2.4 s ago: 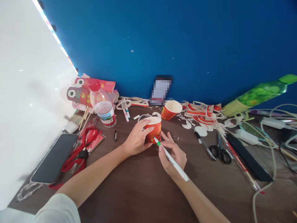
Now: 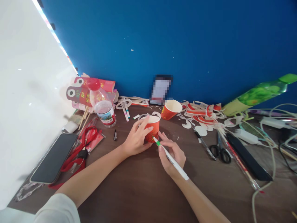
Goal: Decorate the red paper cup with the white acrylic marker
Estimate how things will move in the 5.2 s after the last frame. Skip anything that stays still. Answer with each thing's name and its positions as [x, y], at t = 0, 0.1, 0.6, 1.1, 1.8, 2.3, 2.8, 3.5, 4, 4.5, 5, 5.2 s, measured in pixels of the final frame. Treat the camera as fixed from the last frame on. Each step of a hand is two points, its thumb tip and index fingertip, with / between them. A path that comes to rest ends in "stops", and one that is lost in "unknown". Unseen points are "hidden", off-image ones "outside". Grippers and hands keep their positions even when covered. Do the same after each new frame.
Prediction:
white acrylic marker with green band: [171, 159] [172, 159] [170, 157] [170, 155] [173, 155] [168, 159] [168, 156] [170, 157] [171, 154] [173, 155] [174, 153] [178, 152]
right hand: [160, 146]/[159, 143] [160, 145]/[159, 143] [159, 144]/[159, 143] [159, 143]/[159, 140] [163, 141]/[163, 141] [158, 146]/[158, 145] [158, 143]/[159, 142] [159, 143]/[160, 143] [161, 142]/[161, 139] [163, 142]/[162, 140] [164, 141]/[164, 138] [169, 138]/[169, 138]

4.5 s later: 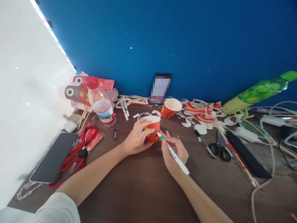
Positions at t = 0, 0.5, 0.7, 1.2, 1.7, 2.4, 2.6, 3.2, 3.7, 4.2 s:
left hand: [153, 141]/[155, 131] [152, 140]/[155, 130] [150, 138]/[153, 125] [148, 137]/[150, 119] stops
right hand: [162, 140]/[162, 138] [163, 139]/[164, 137] [169, 137]/[168, 137] [164, 139]/[165, 138] [162, 142]/[161, 140] [163, 139]/[163, 138] [168, 136]/[167, 136] [160, 143]/[160, 141] [161, 143]/[161, 142] [162, 141]/[161, 139]

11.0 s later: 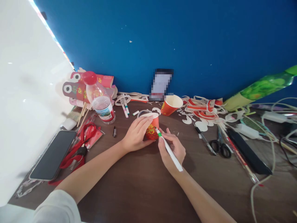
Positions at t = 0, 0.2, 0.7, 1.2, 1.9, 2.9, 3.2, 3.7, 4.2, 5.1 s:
left hand: [155, 138]/[153, 119] [155, 138]/[153, 118] [152, 137]/[151, 117] [156, 141]/[154, 121] [156, 141]/[155, 123] [156, 141]/[154, 124] stops

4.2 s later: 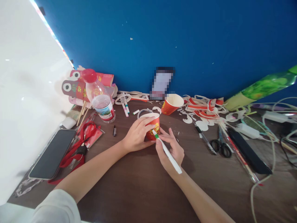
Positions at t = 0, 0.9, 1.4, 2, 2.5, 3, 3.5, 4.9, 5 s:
white acrylic marker with green band: [167, 152] [168, 150] [170, 152] [171, 149] [174, 151] [171, 149] [173, 148] stops
left hand: [157, 139]/[156, 126] [156, 140]/[155, 126] [156, 141]/[155, 125] [156, 140]/[155, 126] [153, 136]/[155, 124] [151, 135]/[156, 125] [150, 135]/[155, 125] [147, 133]/[153, 117] [147, 134]/[153, 117]
right hand: [157, 140]/[158, 138] [159, 139]/[159, 136] [160, 140]/[161, 137] [162, 137]/[163, 134] [164, 137]/[165, 135] [160, 138]/[161, 134] [163, 136]/[164, 134] [165, 135]/[166, 133] [167, 136]/[166, 133]

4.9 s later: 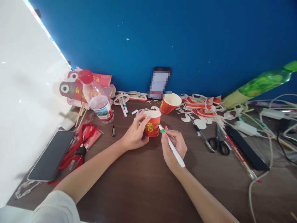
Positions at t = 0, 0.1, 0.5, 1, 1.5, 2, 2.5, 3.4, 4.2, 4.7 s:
white acrylic marker with green band: [172, 146] [173, 147] [172, 150] [182, 145] [172, 141] [175, 149] [177, 145] [179, 146] [171, 150] [171, 149]
left hand: [145, 133]/[151, 117] [145, 133]/[150, 117] [143, 133]/[150, 116] [148, 132]/[141, 111] [152, 136]/[141, 109] [146, 134]/[149, 114] [148, 137]/[150, 113] [148, 136]/[150, 114] [152, 138]/[154, 118] [152, 138]/[154, 119]
right hand: [163, 134]/[164, 132] [165, 135]/[164, 132] [162, 137]/[165, 132] [181, 137]/[172, 127] [154, 135]/[165, 124] [164, 136]/[167, 130] [163, 133]/[162, 133] [166, 131]/[167, 133] [157, 138]/[158, 135] [157, 137]/[157, 133]

